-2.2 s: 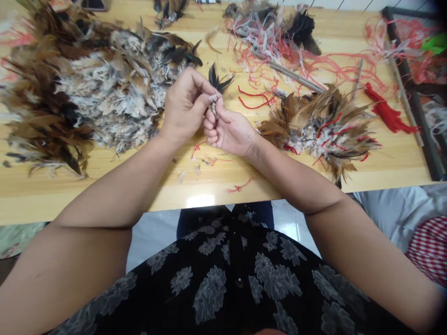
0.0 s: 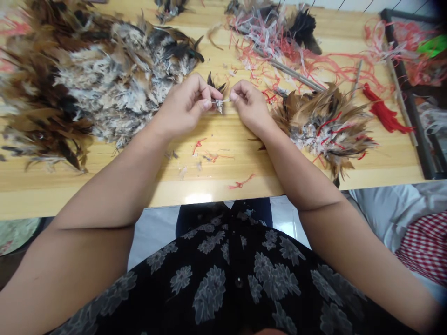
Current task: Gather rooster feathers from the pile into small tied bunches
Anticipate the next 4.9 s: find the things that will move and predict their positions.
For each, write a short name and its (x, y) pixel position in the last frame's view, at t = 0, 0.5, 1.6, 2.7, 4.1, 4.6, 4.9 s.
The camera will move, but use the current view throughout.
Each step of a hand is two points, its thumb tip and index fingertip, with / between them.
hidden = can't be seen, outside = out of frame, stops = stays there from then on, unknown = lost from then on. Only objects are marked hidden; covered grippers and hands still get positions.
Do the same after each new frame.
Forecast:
dark tied feather bunch: (217, 96) (216, 93) (223, 100) (223, 88) (316, 111) (317, 114) (317, 108)
left hand: (218, 91)/(207, 101) (218, 107)/(204, 99) (219, 94)/(219, 113) (229, 106)/(214, 105) (217, 109)/(216, 107) (213, 114)/(217, 111) (213, 112)/(216, 111)
right hand: (223, 93)/(228, 100) (207, 98)/(223, 100) (219, 102)/(220, 110) (214, 103)/(220, 104) (305, 126)/(308, 133) (302, 132)/(307, 137) (319, 131)/(321, 134)

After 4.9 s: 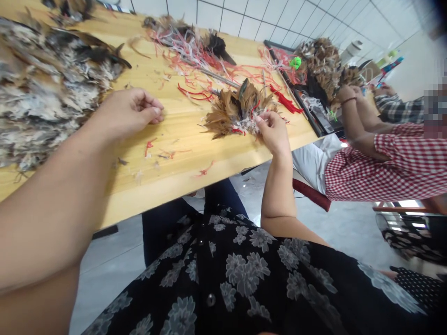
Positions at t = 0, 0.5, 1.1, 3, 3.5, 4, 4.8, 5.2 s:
brown feather bunch with red tie: (272, 139) (272, 139) (270, 135) (273, 125) (272, 122) (267, 115) stops
left hand: (156, 115)/(160, 112) (154, 109)/(156, 108) (156, 107)/(158, 106) (158, 114)/(160, 118) (162, 117)/(164, 119) (162, 117)/(163, 121) (157, 115)/(159, 120) (151, 114)/(156, 113)

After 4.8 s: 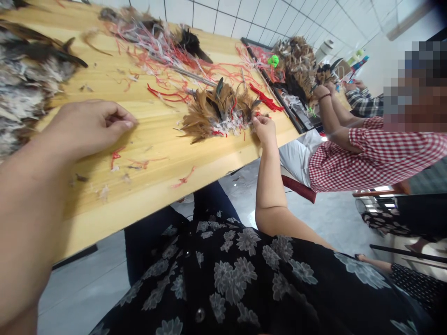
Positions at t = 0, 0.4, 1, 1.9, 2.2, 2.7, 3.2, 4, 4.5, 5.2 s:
thin bunch of long brown feathers: hidden hidden hidden hidden (96, 80) (115, 68) (77, 72) (99, 69) (105, 78) (113, 103)
left hand: (126, 120)/(130, 125) (118, 119)/(125, 117) (22, 80)/(30, 67) (41, 75)/(29, 78) (79, 84)/(66, 78) (120, 105)/(108, 102) (110, 84)/(85, 96) (115, 101)/(94, 100) (115, 110)/(96, 109) (95, 109)/(107, 110)
right hand: (252, 116)/(252, 121) (257, 109)/(259, 106) (118, 123)/(118, 132) (104, 102)/(113, 111) (78, 95)/(96, 105) (97, 85)/(107, 96) (87, 88)/(108, 97) (79, 81)/(122, 99) (101, 92)/(120, 103) (121, 108)/(118, 111)

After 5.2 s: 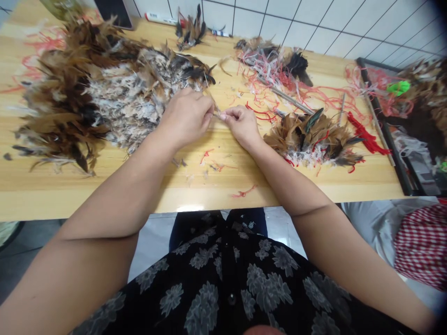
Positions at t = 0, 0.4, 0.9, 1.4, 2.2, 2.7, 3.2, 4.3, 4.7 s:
thin bunch of long brown feathers: (217, 113) (217, 105) (215, 92) (207, 91) (214, 92) (217, 93) (215, 99) (225, 91) (224, 98)
left hand: (207, 116)/(212, 118) (218, 112)/(210, 108) (232, 109)/(217, 113) (224, 103)/(207, 108) (173, 83)/(169, 75) (197, 95)/(179, 97) (173, 91)/(177, 95) (216, 114)/(227, 113) (224, 115)/(218, 113)
right hand: (219, 116)/(217, 117) (215, 115)/(219, 119) (210, 106)/(217, 114) (203, 107)/(212, 113) unknown

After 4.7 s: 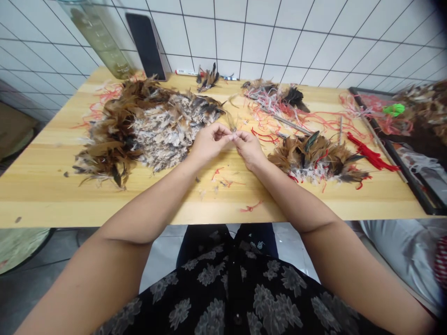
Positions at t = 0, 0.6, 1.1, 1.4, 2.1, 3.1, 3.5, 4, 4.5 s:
thin bunch of long brown feathers: (232, 126) (231, 123) (230, 122) (230, 121) (216, 118) (222, 121) (230, 123) stops
left hand: (232, 139)/(228, 137) (225, 142)/(223, 138) (229, 135)/(218, 133) (230, 137)/(220, 135) (232, 125)/(216, 130) (233, 131)/(219, 134) (233, 130)/(222, 134) (231, 132)/(218, 131) (233, 131)/(223, 134)

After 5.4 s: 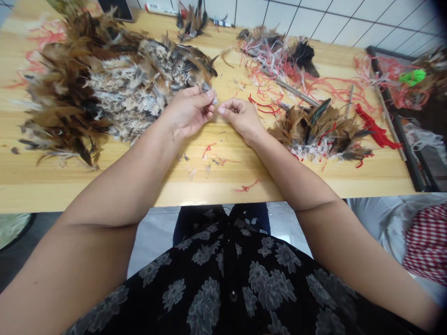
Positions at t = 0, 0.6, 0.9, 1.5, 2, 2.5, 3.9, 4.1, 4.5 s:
thin bunch of long brown feathers: (206, 80) (210, 82) (211, 82) (220, 88) (226, 82) (226, 81) (227, 81) (226, 82) (224, 84)
left hand: (223, 90)/(206, 94) (226, 94)/(210, 101) (228, 93)/(206, 101) (231, 105)/(212, 104) (213, 50)/(199, 59) (182, 70)/(171, 69) (226, 101)/(213, 93) (227, 101)/(211, 100) (227, 101)/(209, 100)
right hand: (201, 107)/(218, 113) (200, 105)/(219, 112) (203, 99)/(216, 108) (202, 104)/(224, 114) (214, 99)/(227, 108) (213, 96)/(225, 108) (211, 94)/(226, 106) (212, 93)/(226, 105) (204, 98)/(224, 109)

